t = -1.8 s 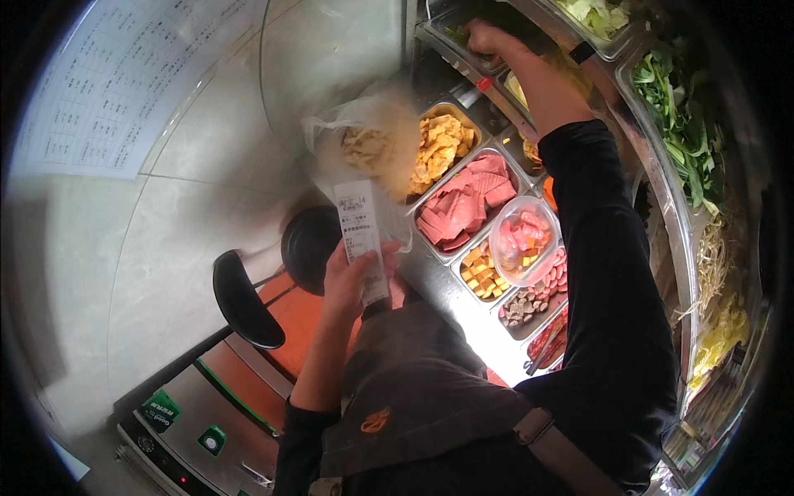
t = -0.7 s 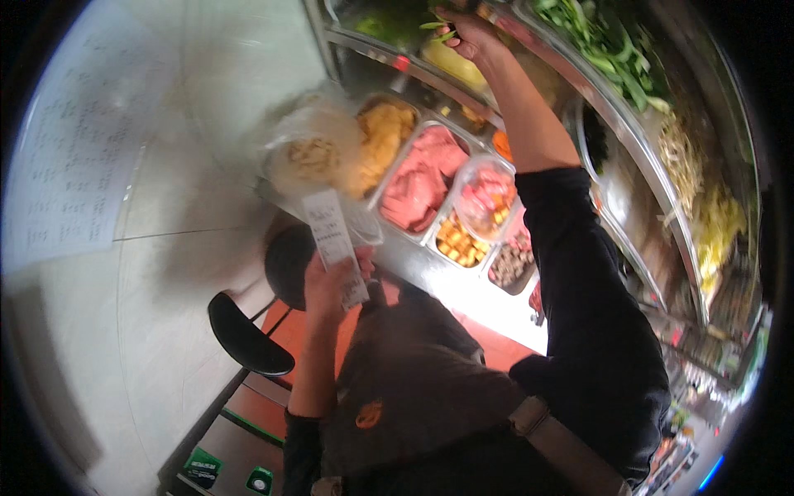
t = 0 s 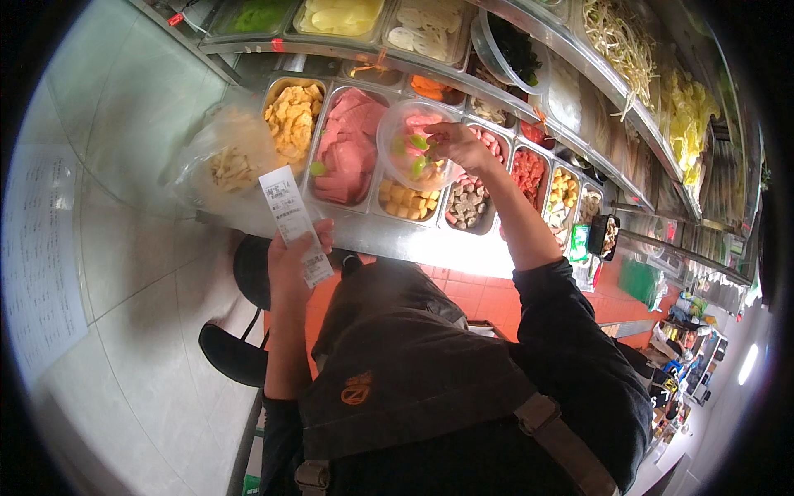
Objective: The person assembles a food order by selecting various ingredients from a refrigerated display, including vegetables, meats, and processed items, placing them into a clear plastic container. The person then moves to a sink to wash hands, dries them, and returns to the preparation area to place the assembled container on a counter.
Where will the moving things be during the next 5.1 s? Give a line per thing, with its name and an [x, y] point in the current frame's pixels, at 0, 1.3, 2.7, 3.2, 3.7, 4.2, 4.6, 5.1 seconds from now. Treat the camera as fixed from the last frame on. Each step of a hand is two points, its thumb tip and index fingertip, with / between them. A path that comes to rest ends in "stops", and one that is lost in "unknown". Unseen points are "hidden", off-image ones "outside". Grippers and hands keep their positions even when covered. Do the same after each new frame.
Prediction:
white paper order receipt: [295, 224] [273, 248] [288, 185] [304, 179] [335, 177] [384, 236] [437, 262] [434, 265]
metal tongs: hidden [518, 223] [518, 223] [518, 223] [518, 223] [522, 216] [553, 163] [548, 137]
left hand: [308, 235]/[312, 220] [289, 256]/[287, 236] [306, 198]/[310, 179] [324, 193]/[322, 170] [348, 197]/[350, 165] [399, 252]/[391, 228] [451, 274]/[439, 251] [446, 275]/[437, 253]
right hand: [429, 151]/[422, 132] [319, 172]/[323, 171] [439, 205]/[435, 193] [468, 251]/[469, 243] [492, 303]/[492, 296] [505, 234]/[516, 232] [549, 176]/[552, 180] [550, 149]/[551, 149]

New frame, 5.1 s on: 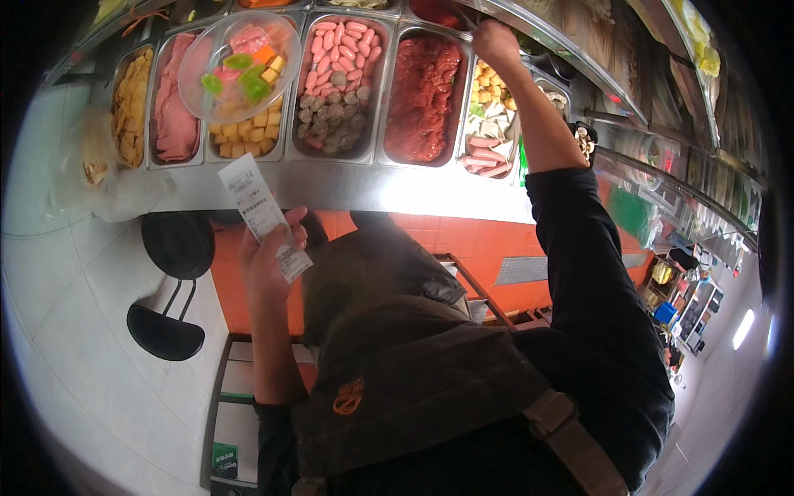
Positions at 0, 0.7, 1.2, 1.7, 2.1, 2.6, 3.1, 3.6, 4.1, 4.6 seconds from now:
white paper order receipt: [264, 216] [235, 219] [219, 228] [246, 223] [251, 222] stops
metal tongs: [465, 17] [385, 52] [343, 48] [459, 21] [467, 19] [482, 24] [484, 23] [486, 21] [482, 22] [478, 25]
first portion of red tomato slices: hidden [358, 22] [247, 86] stops
left hand: [279, 228]/[274, 198] [252, 229]/[252, 212] [235, 236]/[235, 218] [263, 233]/[256, 203] [268, 233]/[262, 203] [267, 232]/[259, 200] [269, 234]/[263, 205] [269, 229]/[262, 196] stops
right hand: [476, 34]/[479, 35] [419, 79]/[414, 87] [381, 77]/[381, 69] [475, 45]/[485, 48] [473, 35]/[479, 36] [487, 35]/[495, 42] [476, 26]/[485, 27] [489, 33]/[498, 36] [487, 36]/[495, 39] [488, 44]/[483, 50]

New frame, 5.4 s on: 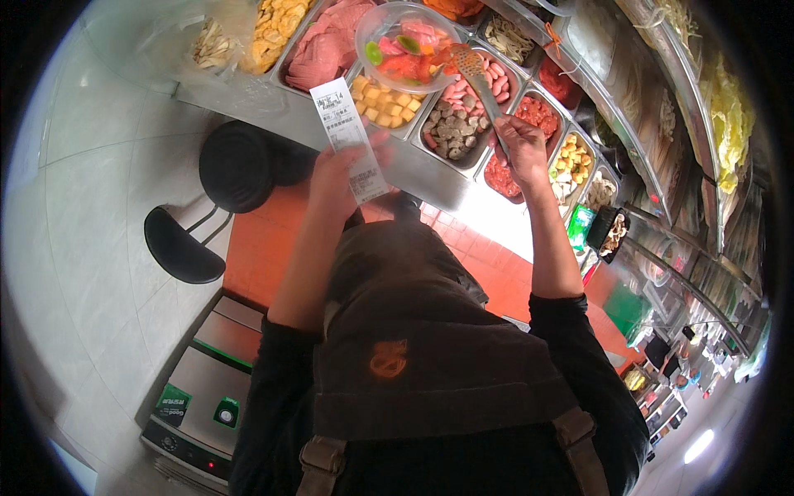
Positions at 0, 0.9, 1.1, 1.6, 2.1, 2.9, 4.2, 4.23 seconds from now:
white paper order receipt: [349, 140] [336, 128] [342, 127] [377, 132] [359, 150] [374, 146] [406, 139] [406, 139]
metal tongs: [480, 89] [466, 75] [523, 110] [523, 121] [481, 71] [565, 108] [516, 177] [516, 178]
second portion of red tomato slices: [444, 60] [428, 66] stops
left hand: [361, 149]/[365, 124] [350, 136]/[356, 111] [358, 136]/[360, 110] [392, 145]/[393, 117] [376, 164]/[376, 132] [389, 164]/[389, 134] [422, 167]/[430, 134] [422, 167]/[431, 134]
right hand: [499, 120]/[489, 127] [478, 107]/[477, 107] [527, 140]/[522, 141] [524, 151]/[524, 143] [496, 94]/[501, 100] [562, 118]/[558, 127] [501, 204]/[517, 199] [500, 204]/[517, 199]

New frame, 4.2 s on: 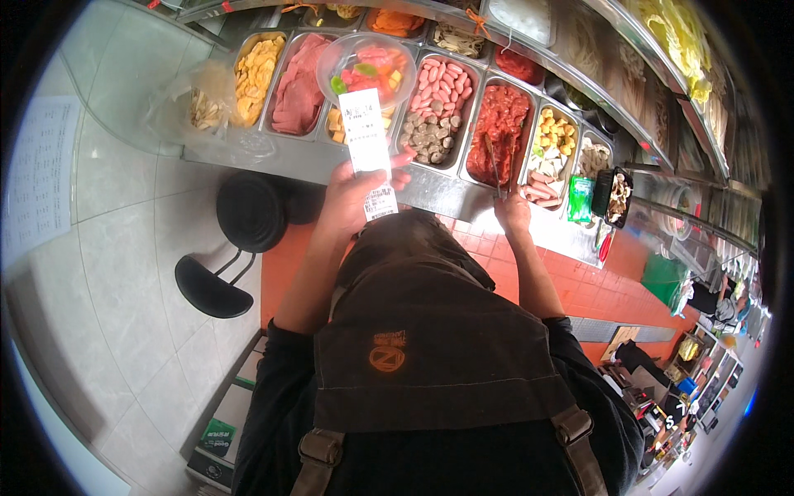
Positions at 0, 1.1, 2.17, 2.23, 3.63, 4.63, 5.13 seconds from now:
white paper order receipt: [368, 153] [396, 143] [387, 161] [391, 159] [397, 155] [321, 190] [335, 150]
bunch of white enoki mushrooms: hidden hidden hidden hidden [718, 87] [358, 78] [358, 78]
left hand: [386, 172]/[391, 143] [408, 161]/[407, 135] [399, 181]/[396, 151] [404, 178]/[400, 150] [409, 175]/[405, 147] [339, 203]/[334, 175] [353, 165]/[360, 151]
right hand: [495, 195]/[511, 187] [606, 197]/[606, 189] unknown

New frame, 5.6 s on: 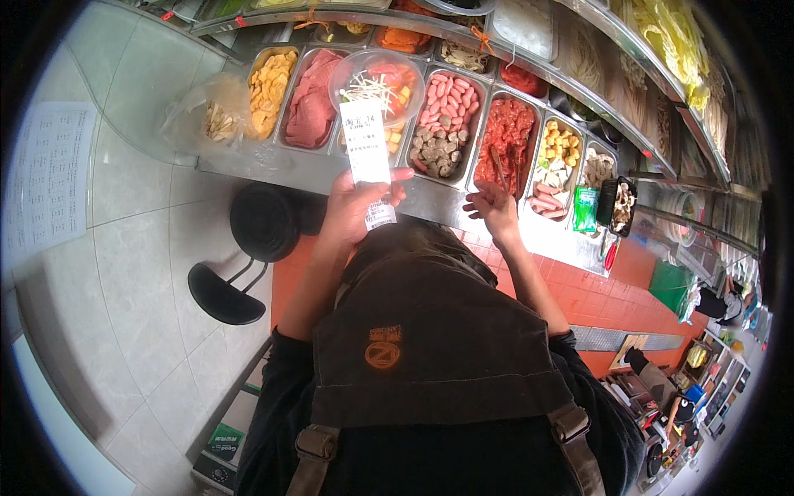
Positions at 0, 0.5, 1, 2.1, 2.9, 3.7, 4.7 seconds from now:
white paper order receipt: [367, 162] [369, 159] [400, 164] hidden [395, 173] [380, 176] [226, 236]
left hand: [387, 184]/[388, 153] [387, 186]/[393, 156] [413, 185]/[412, 160] unknown
right hand: [475, 198]/[475, 185] [478, 202]/[481, 189] [613, 217]/[619, 210] [619, 210]/[619, 211] [620, 207]/[619, 208] [614, 158]/[613, 151] [227, 121]/[226, 115]

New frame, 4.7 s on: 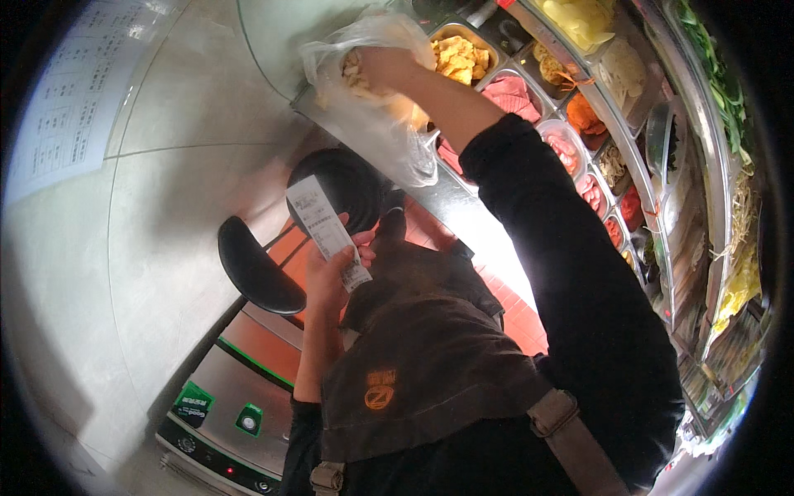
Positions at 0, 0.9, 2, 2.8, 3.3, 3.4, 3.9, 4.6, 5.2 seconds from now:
white paper order receipt: [329, 232] [326, 215] [432, 181] [453, 186] [495, 182] [503, 182] [510, 188] [482, 179] [433, 167]
handful of beige tofu skin strips: hidden [372, 69] [645, 413] [550, 166] stops
left hand: [352, 248]/[345, 219] [352, 232]/[346, 201] [447, 210]/[445, 182] [466, 216]/[465, 186] [505, 213]/[509, 184] [512, 214]/[518, 186] [520, 220]/[524, 190] [496, 213]/[499, 179] [452, 200]/[458, 167]
right hand: [366, 70]/[364, 60] [368, 62]/[376, 62] [627, 384]/[634, 347] [567, 184]/[570, 172] [547, 236]/[546, 229] [536, 240]/[536, 233] [544, 179]/[542, 172] [553, 176]/[551, 179] [425, 167]/[431, 169]

